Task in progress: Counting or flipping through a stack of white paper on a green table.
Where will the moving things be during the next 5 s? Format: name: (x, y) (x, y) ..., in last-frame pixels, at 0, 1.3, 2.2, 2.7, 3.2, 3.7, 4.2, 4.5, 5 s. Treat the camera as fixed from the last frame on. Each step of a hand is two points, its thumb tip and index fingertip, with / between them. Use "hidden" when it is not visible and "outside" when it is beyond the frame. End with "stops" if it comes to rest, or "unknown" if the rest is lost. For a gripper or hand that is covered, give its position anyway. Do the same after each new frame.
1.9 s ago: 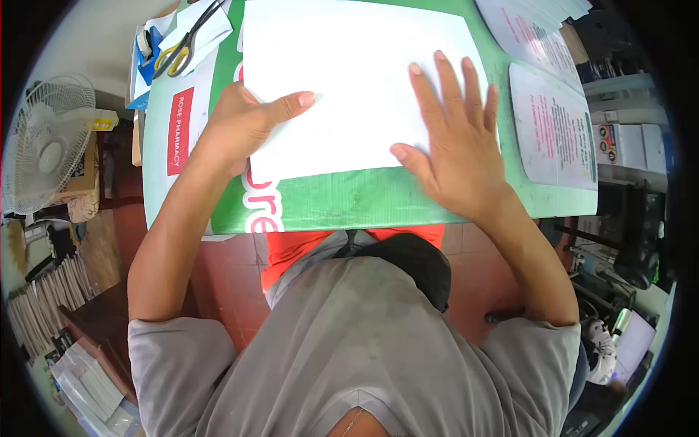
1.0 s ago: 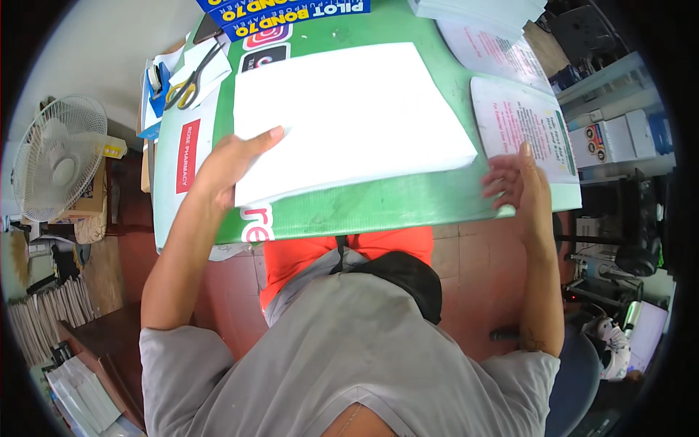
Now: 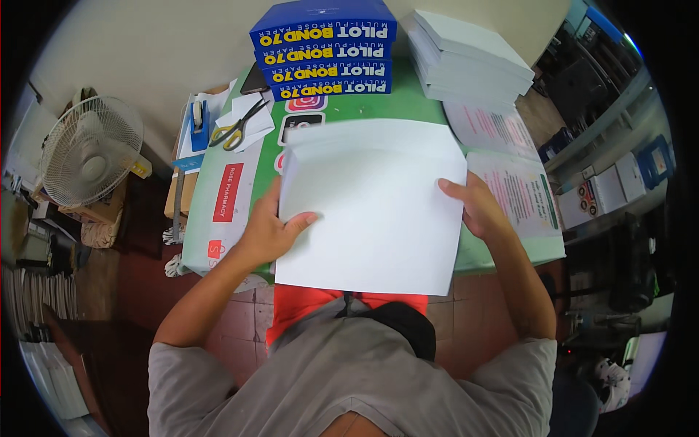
stack of white paper: (367, 208) (354, 202) (360, 212) (374, 220) (370, 220) (367, 222) (382, 221) (355, 233) (373, 215)
left hand: (314, 214)/(303, 179) (307, 197)/(294, 180) (306, 181)/(302, 176) (313, 212)/(298, 188) (320, 227)/(299, 183) (306, 201)/(301, 188) (309, 199)/(300, 159) (299, 196)/(294, 172) (318, 181)/(311, 150)
right hand: (439, 185)/(433, 168) (424, 216)/(432, 182) (432, 203)/(432, 199) (433, 224)/(431, 184) (424, 221)/(436, 196) (425, 219)/(432, 184) (424, 213)/(426, 168) (428, 232)/(406, 180) (424, 206)/(415, 183)

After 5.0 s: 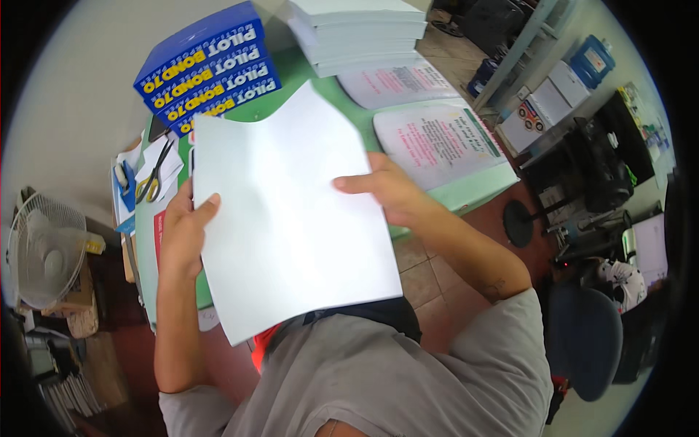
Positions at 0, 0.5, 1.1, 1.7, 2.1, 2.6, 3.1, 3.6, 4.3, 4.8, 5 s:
stack of white paper: (289, 213) (291, 223) (297, 237) (292, 225) (246, 118) (264, 171) (261, 160) (274, 192) (274, 203) (290, 210) (292, 210)
left hand: (226, 200)/(216, 173) (233, 239)/(210, 212) (252, 252)/(230, 213) (256, 202)/(244, 181) (169, 189)/(161, 160) (209, 215)/(184, 189) (224, 212)/(204, 192) (230, 218)/(232, 215) (229, 244)/(221, 221) (228, 232)/(220, 211) (225, 230)/(221, 215)
right hand: (335, 187)/(323, 166) (352, 202)/(338, 169) (336, 198)/(323, 170) (316, 188)/(301, 175) (373, 139)/(362, 111) (336, 162)/(346, 123) (335, 170)/(341, 140) (337, 198)/(340, 194) (354, 219)/(350, 179) (356, 213)/(346, 176) (357, 210)/(349, 178)

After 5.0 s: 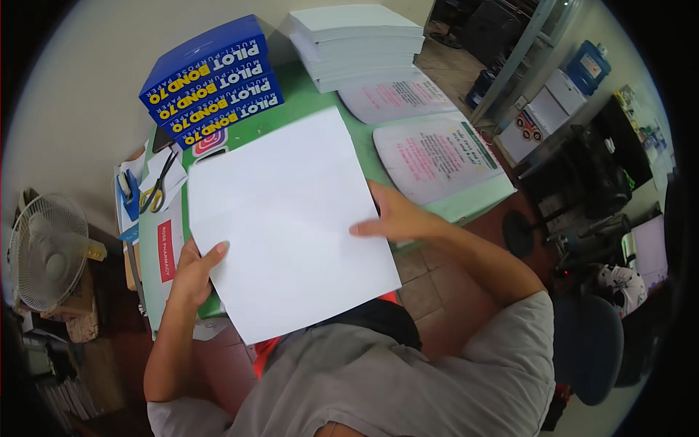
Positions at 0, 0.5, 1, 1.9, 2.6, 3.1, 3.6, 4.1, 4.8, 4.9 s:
stack of white paper: (293, 224) (296, 242) (301, 239) (301, 242) (292, 228) (277, 228) (292, 243) (276, 226) (258, 169) (256, 178)
left hand: (227, 243)/(223, 229) (227, 228)/(221, 216) (216, 208)/(222, 208) (237, 176)/(229, 180) (226, 220)/(207, 204) (217, 210)/(233, 215) (240, 241)/(213, 222) (205, 188)/(214, 192) (203, 207)/(174, 185) (202, 213)/(174, 189)
right hand: (356, 224)/(348, 193) (351, 222)/(348, 192) (338, 183)/(338, 182) (340, 195)/(343, 174) (342, 193)/(338, 169) (340, 198)/(334, 176) (348, 201)/(335, 188) (322, 157)/(315, 160) (338, 168)/(351, 130) (334, 174)/(348, 130)

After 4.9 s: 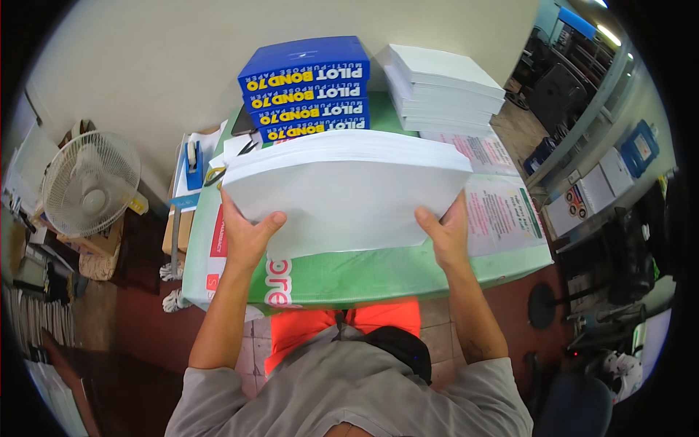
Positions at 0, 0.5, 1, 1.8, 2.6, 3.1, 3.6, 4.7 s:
stack of white paper: (345, 191) (349, 192) (352, 195) (338, 220) (348, 233) (345, 229) (358, 238) (348, 235)
left hand: (286, 206)/(260, 175) (294, 207)/(269, 183) (300, 217)/(280, 189) (284, 195)/(298, 208) (296, 239)/(285, 216) (280, 199)/(295, 204) (302, 236)/(288, 210) (308, 186)/(307, 186)
right hand: (413, 208)/(433, 173) (414, 206)/(428, 184) (416, 213)/(424, 189) (398, 235)/(405, 211) (412, 237)/(418, 208) (399, 230)/(398, 219) (412, 243)/(409, 213) (394, 198)/(383, 189)

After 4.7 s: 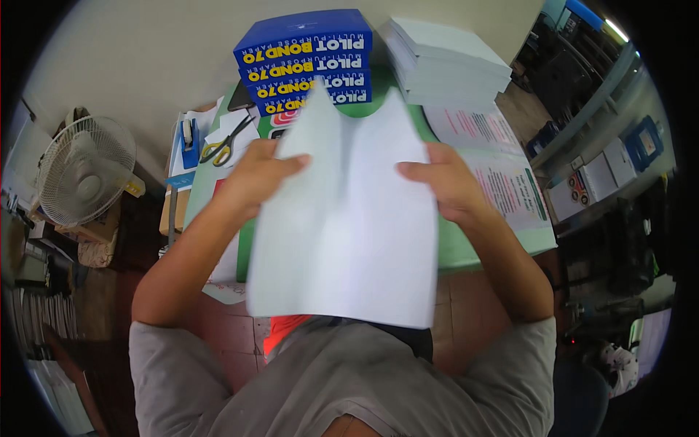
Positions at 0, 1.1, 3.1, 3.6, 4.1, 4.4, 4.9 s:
stack of white paper: (347, 213) (348, 167) (347, 167) (345, 160) (349, 171) (345, 167) (343, 163)
left hand: (305, 162)/(305, 162) (280, 172)/(255, 137) (249, 127)/(252, 111) (267, 160)/(253, 135) (243, 125)/(253, 116) (246, 143)/(253, 117) (276, 174)/(240, 140)
right hand: (396, 175)/(385, 165) (417, 178)/(428, 149) (429, 179)/(441, 144) (428, 167)/(440, 140) (421, 187)/(441, 150) (421, 184)/(435, 151) (424, 167)/(445, 138)

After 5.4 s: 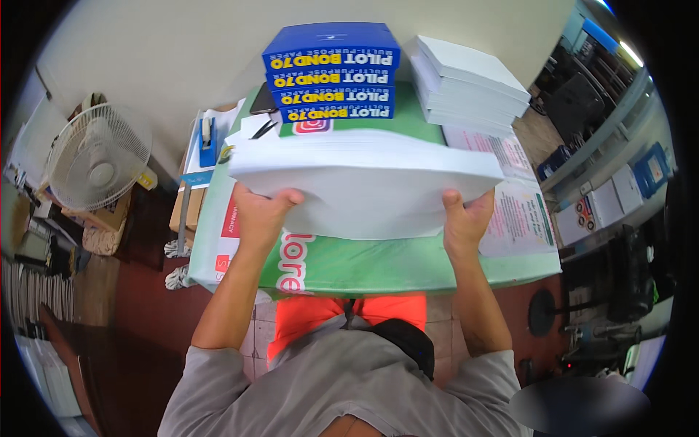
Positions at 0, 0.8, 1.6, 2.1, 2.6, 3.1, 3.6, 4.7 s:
stack of white paper: (366, 186) (362, 211) (348, 237) (359, 228) (365, 230) (364, 241) (370, 231) (370, 171)
left hand: (305, 192)/(275, 165) (318, 208)/(312, 201) (304, 216)/(295, 197) (301, 203)/(309, 206) (303, 218)/(294, 201) (326, 188)/(326, 188) (328, 194)/(325, 185) (301, 179)/(283, 160)
right hand: (441, 190)/(466, 163) (422, 210)/(416, 200) (424, 262)/(429, 223) (419, 243)/(426, 210) (425, 234)/(426, 204) (412, 208)/(403, 199) (418, 203)/(408, 191) (441, 188)/(454, 163)

